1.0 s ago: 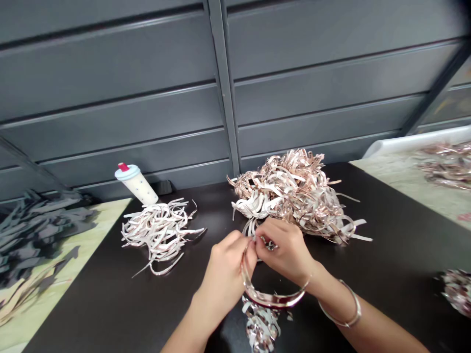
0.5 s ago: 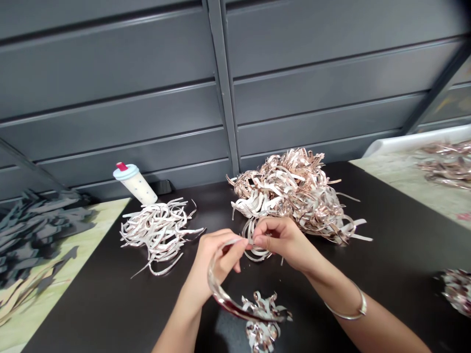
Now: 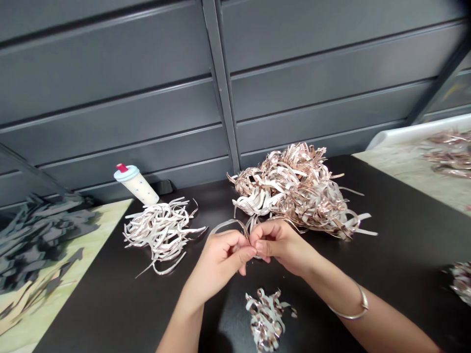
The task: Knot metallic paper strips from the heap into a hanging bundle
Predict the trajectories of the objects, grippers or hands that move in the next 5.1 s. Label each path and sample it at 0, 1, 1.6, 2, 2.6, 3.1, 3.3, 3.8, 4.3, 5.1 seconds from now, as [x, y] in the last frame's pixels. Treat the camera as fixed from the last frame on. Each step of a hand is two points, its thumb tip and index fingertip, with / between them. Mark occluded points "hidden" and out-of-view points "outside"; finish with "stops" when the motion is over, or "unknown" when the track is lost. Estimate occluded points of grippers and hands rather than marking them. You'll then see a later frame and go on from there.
rose-gold and white paper strip: [234, 222] [239, 201] [252, 225] [234, 212] [236, 217] [228, 220] [228, 222] [232, 231] [236, 233] [248, 241]
left hand: [255, 248]/[243, 265] [247, 250]/[252, 263] [264, 263]/[257, 220] [259, 261]/[252, 227] [258, 260]/[254, 230] [252, 253]/[241, 217] [248, 256]/[243, 225] [249, 255]/[245, 243] [245, 253]/[246, 255] [251, 247]/[259, 255]
right hand: [252, 246]/[255, 253] [247, 241]/[262, 248] [254, 252]/[260, 261] [255, 244]/[251, 242] [266, 237]/[253, 230] [262, 244]/[240, 235] [269, 241]/[249, 234] [282, 241]/[271, 230] [283, 232]/[286, 230] [244, 241]/[254, 250]

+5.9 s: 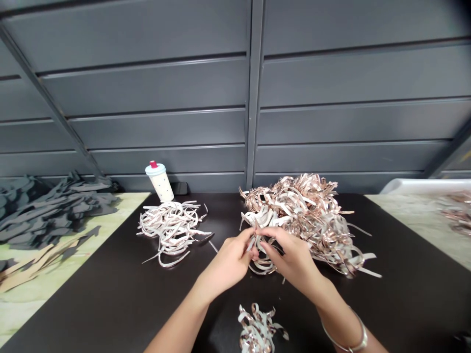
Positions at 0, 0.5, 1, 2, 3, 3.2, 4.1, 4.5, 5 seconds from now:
rose-gold and white paper strip: [252, 241] [253, 237] [250, 235] [216, 224] [162, 203] [164, 213] hidden hidden hidden
rose-gold and white paper strip: hidden hidden hidden hidden hidden hidden [267, 250] [280, 231] [308, 234]
small bunch of curved paper strips: [264, 259] [264, 259] [264, 259] [264, 259] [264, 259] [264, 259] [259, 262] [266, 259] [275, 249]
left hand: [255, 251]/[263, 232] [257, 243]/[265, 233] [247, 234]/[254, 239] [246, 245]/[248, 252] [195, 215]/[200, 218] [183, 222]/[185, 227] [243, 256]/[243, 262] [246, 259]/[248, 262] [275, 294]/[277, 305]
right hand: [267, 241]/[257, 235] [277, 240]/[263, 231] [287, 242]/[272, 234] [310, 217]/[283, 229] [247, 306]/[254, 318] [262, 340]/[260, 351] [264, 243]/[267, 250] [278, 227]/[284, 237] [314, 214]/[308, 218]

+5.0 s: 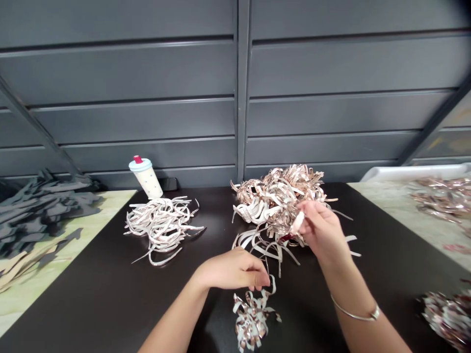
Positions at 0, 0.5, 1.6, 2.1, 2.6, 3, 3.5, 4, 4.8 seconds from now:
rose-gold and white paper strip: [297, 223] [263, 220] [246, 293] [252, 299] [250, 294] [257, 297] [254, 302] [246, 303] [224, 288]
left hand: [267, 281]/[269, 291] [266, 275]/[263, 285] [259, 238]/[263, 249] [261, 244]/[264, 255] [260, 241]/[261, 256] [263, 245]/[264, 261] [260, 244]/[260, 260] [257, 244]/[253, 263] [253, 241]/[251, 258]
right hand: [302, 204]/[297, 207] [261, 213]/[264, 219] [265, 235]/[257, 233] [265, 240]/[255, 240] [265, 237]/[258, 241] [267, 238]/[264, 251] [266, 239]/[260, 246] [261, 242]/[260, 246] [257, 244]/[262, 243]

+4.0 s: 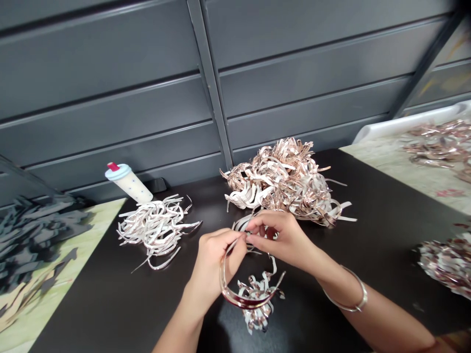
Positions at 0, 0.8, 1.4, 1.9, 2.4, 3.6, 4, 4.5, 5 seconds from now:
rose-gold and white paper strip: [239, 300] [214, 290] [196, 281] [230, 216] [241, 213] [248, 218] [237, 231] [258, 273] [250, 287]
left hand: [245, 236]/[244, 256] [240, 234]/[240, 251] [254, 247]/[247, 259] [252, 246]/[239, 264] [245, 244]/[247, 260] [259, 256]/[257, 222] [230, 217]/[230, 224] [257, 241]/[254, 249] [240, 231]/[245, 237]
right hand: [250, 233]/[249, 237] [245, 237]/[251, 234] [251, 253]/[257, 255] [245, 249]/[252, 254] [263, 237]/[257, 249] [254, 248]/[259, 255] [269, 299]/[254, 270] [248, 227]/[256, 238] [253, 229]/[246, 229]

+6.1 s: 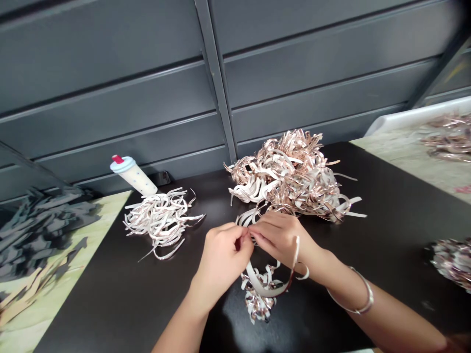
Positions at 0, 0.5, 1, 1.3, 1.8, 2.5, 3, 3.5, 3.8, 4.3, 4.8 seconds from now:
rose-gold and white paper strip: [269, 291] [270, 287] [271, 293] [266, 289] [256, 299] [257, 236] [258, 223] [256, 224] [251, 225] stops
left hand: [244, 235]/[247, 252] [243, 234]/[248, 248] [246, 233]/[252, 248] [243, 232]/[249, 244] [242, 235]/[245, 251] [257, 240]/[254, 256] [253, 237]/[261, 247] [254, 238]/[265, 244] [253, 241]/[263, 246] [262, 245]/[267, 238] [256, 239]/[265, 239]
right hand: [254, 229]/[252, 240] [253, 229]/[248, 236] [258, 229]/[256, 237] [253, 230]/[248, 233] [252, 234]/[250, 238] [253, 241]/[259, 246] [264, 237]/[263, 227] [270, 230]/[260, 240] [266, 227]/[257, 238] [263, 232]/[255, 239] [265, 228]/[258, 235]

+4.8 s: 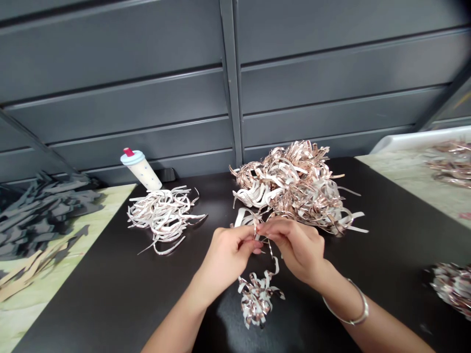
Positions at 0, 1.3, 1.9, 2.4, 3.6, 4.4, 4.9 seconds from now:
left hand: [259, 241]/[269, 242] [265, 242]/[273, 230] [265, 241]/[268, 220] [255, 243]/[268, 241] [259, 230]/[267, 248] [266, 237]/[276, 246] [260, 230]/[270, 217]
right hand: [271, 231]/[264, 237] [269, 238]/[265, 245] [264, 238]/[257, 232] [274, 229]/[266, 236] [265, 237]/[261, 227] [271, 235]/[263, 241] [271, 242]/[261, 239]

